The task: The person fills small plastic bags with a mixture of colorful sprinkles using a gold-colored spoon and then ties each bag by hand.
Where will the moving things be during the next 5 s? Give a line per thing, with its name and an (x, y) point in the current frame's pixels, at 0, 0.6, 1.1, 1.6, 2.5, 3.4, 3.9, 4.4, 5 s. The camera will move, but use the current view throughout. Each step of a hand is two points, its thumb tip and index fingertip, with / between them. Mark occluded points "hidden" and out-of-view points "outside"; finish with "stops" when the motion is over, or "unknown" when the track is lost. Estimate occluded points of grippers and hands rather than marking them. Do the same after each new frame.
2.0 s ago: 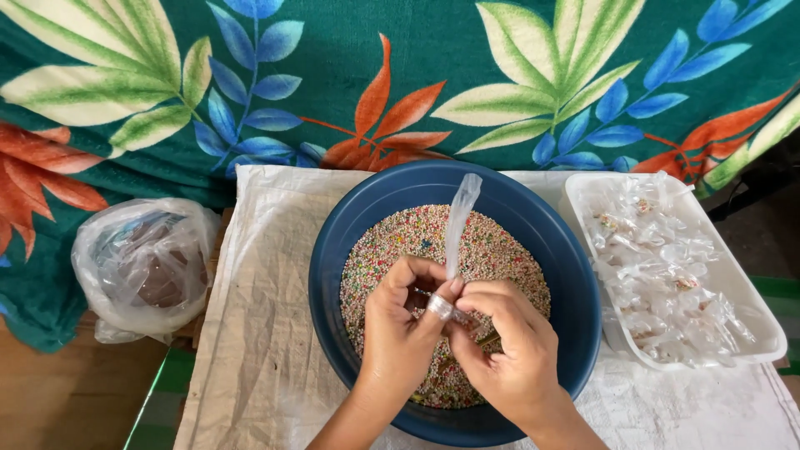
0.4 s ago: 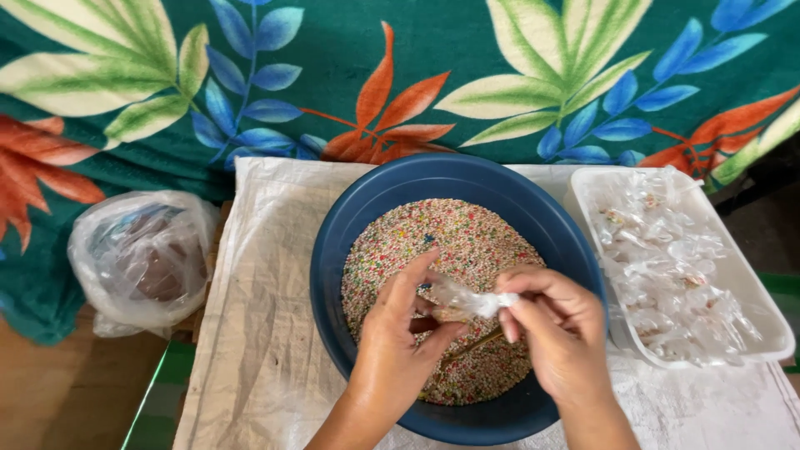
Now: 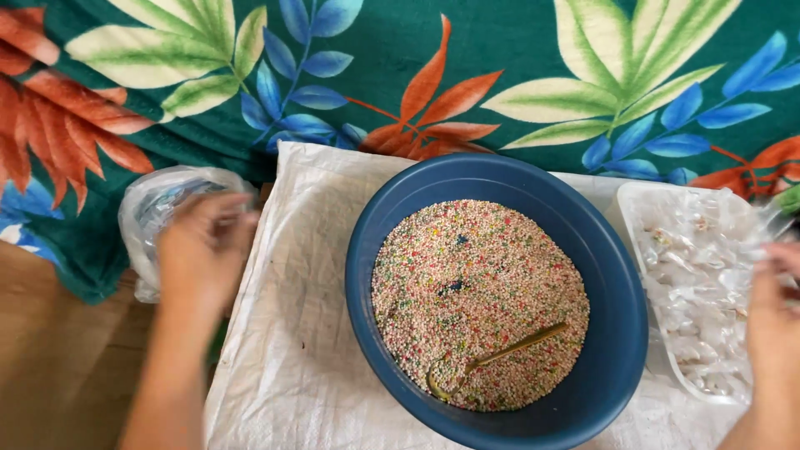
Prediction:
gold-colored spoon: (492, 357) (492, 357) (492, 357) (492, 357) (529, 360) (584, 275) (592, 273) (580, 263) (572, 263)
small clear plastic bag: hidden (211, 228) (457, 258) (444, 314) (438, 315) (442, 303) (447, 324) (453, 318) (447, 316)
left hand: (255, 221)/(251, 202) (209, 221)/(210, 200) (441, 312)/(470, 312) (467, 285)/(455, 287) (459, 283)/(458, 293) (454, 274)/(476, 290) (475, 300)/(462, 303) (477, 302)/(473, 300) (468, 291)/(467, 319)
right hand: (737, 274)/(739, 255) (517, 355)/(501, 330) (461, 262)/(457, 258) (485, 343)/(478, 338) (560, 355)/(548, 353) (654, 272)/(635, 272) (660, 273)/(643, 272) (642, 261)/(624, 260) (629, 263)/(614, 260)

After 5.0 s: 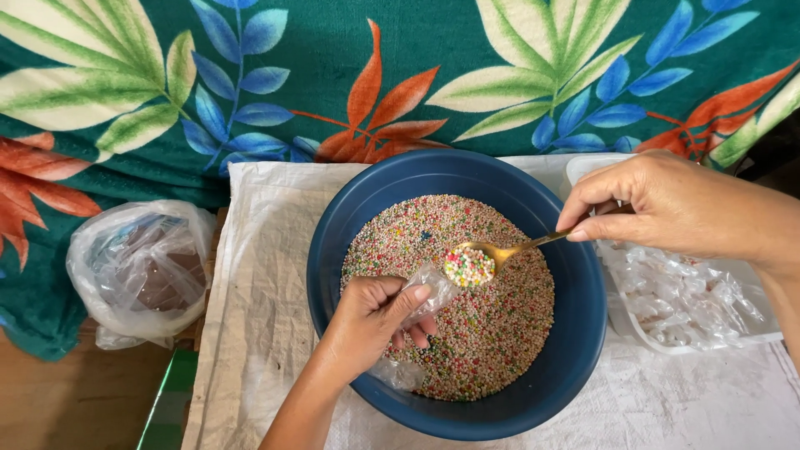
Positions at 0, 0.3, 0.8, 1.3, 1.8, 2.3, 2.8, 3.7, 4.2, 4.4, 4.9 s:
gold-colored spoon: (518, 249) (522, 257) (511, 248) (528, 261) (456, 318) stops
small clear plastic bag: (410, 318) (416, 325) (426, 315) (414, 310) (424, 304) (481, 240) (527, 241) (463, 300) (479, 346) (468, 313) (457, 280)
left hand: (427, 290)/(430, 318) (435, 298)/(436, 330) (446, 296)/(458, 306) (441, 270)/(447, 273) (449, 271)/(449, 263) (481, 249)/(490, 280) (454, 320)/(458, 349) (405, 315)/(400, 334) (496, 321)/(492, 304) (483, 311)/(477, 312) (457, 297)/(455, 288)
right hand: (572, 239)/(560, 238) (572, 245)/(562, 245) (570, 240)/(555, 235) (564, 270)/(552, 266) (458, 254)/(454, 257) (526, 167)/(532, 172) (625, 108)/(639, 115) (548, 296)/(553, 314) (489, 333)/(490, 356) (507, 293)/(501, 316) (467, 315)/(467, 296)

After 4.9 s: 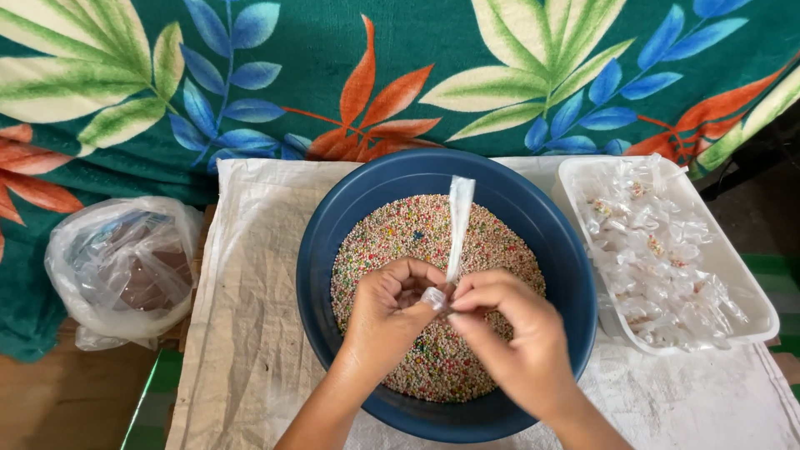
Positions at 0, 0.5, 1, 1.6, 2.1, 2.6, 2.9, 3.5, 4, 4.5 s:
small clear plastic bag: (450, 278) (455, 285) (456, 286) (473, 315) (688, 207) hidden hidden hidden hidden hidden
small clear plastic bag: hidden hidden hidden hidden hidden hidden (138, 247) (351, 242) (458, 262) (447, 266)
left hand: (450, 295)/(448, 286) (462, 303)/(462, 295) (452, 301)/(457, 290) (470, 326)/(466, 316) (261, 265)/(252, 250) (172, 277)/(151, 278) (145, 272)/(145, 261) (379, 253)/(409, 241) (454, 272)/(455, 269) (443, 275)/(444, 274)
right hand: (460, 313)/(460, 294) (474, 292)/(478, 286) (467, 304)/(465, 298) (488, 320)/(499, 319) (671, 206)/(666, 200) (509, 323)/(503, 305) (507, 322)/(501, 307) (450, 304)/(442, 263) (470, 265)/(499, 264) (465, 267)/(478, 262)

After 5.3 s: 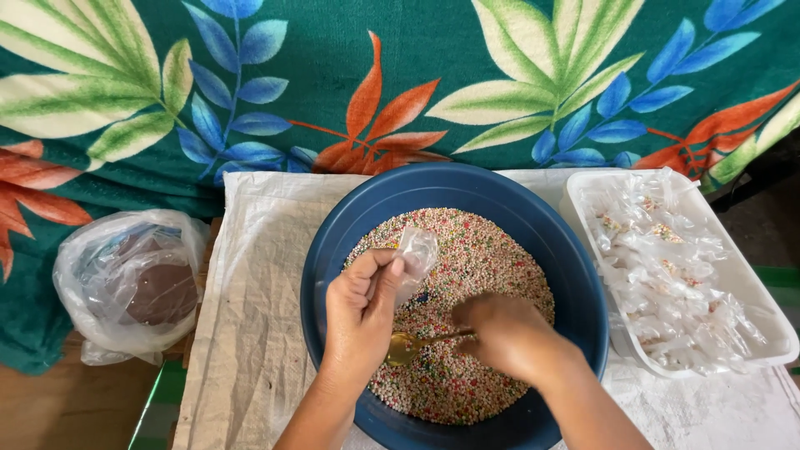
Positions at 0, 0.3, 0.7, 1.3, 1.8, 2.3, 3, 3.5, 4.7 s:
gold-colored spoon: (449, 335) (449, 335) (434, 354) (447, 275) (506, 231) (493, 233) (496, 286) (470, 349) (470, 354)
small clear plastic bag: (406, 278) (401, 286) (380, 300) (382, 297) (393, 304) (398, 310) (404, 323) (405, 332) (443, 256)
left hand: (404, 266)/(414, 266) (390, 267)/(401, 285) (376, 267)/(380, 273) (377, 267)/(375, 265) (383, 265)/(394, 271) (393, 270)/(398, 264) (404, 279)/(397, 275) (412, 285)/(387, 265) (409, 277)/(407, 254)
right hand: (457, 349)/(447, 323) (466, 349)/(448, 341) (464, 349)/(450, 351) (489, 287)/(452, 279) (565, 239)/(537, 232) (559, 228)/(531, 224) (541, 285)/(518, 290) (498, 336)/(480, 339) (490, 222)/(486, 224)

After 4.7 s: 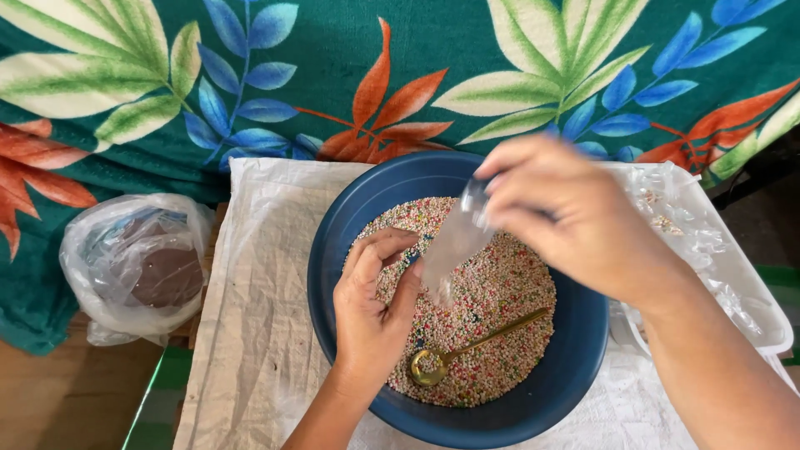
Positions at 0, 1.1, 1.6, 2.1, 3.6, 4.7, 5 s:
small clear plastic bag: (452, 244) (527, 211) (501, 201) (473, 234) (490, 240) (481, 281) (430, 290)
left hand: (417, 265)/(416, 243) (455, 294)/(469, 313) (442, 296)/(450, 310) (428, 297)/(438, 324) (424, 292)/(428, 334) (449, 307)/(430, 308) (439, 259)/(432, 258)
right hand: (500, 211)/(496, 213) (649, 61)/(652, 65) (435, 254)/(420, 276) (547, 160)/(480, 169) (524, 171)/(529, 208) (590, 199)/(561, 270) (493, 284)/(506, 335)

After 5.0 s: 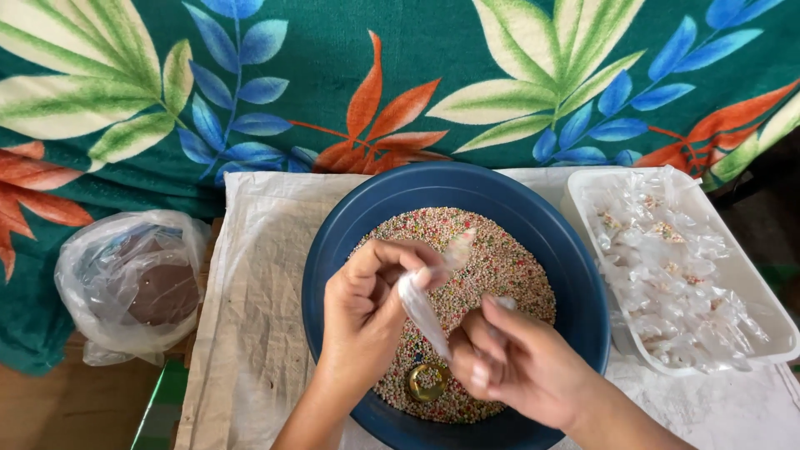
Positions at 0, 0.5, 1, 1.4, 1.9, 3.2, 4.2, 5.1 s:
small clear plastic bag: (422, 306) (467, 300) (436, 269) (446, 278) (440, 288) (475, 310) (466, 317) hidden
left hand: (430, 276)/(424, 275) (466, 301)/(468, 301) (435, 293)/(434, 289) (439, 304)/(444, 296) (446, 305)/(459, 304) (459, 319)/(464, 308) (447, 317)/(453, 313) (470, 331)/(466, 305)
right hand: (488, 297)/(502, 350) (517, 232)/(504, 286) (443, 316)/(448, 299) (459, 313)/(465, 304) (460, 303)/(458, 299) (498, 304)/(510, 315) (450, 314)/(448, 306) (520, 336)/(509, 305)

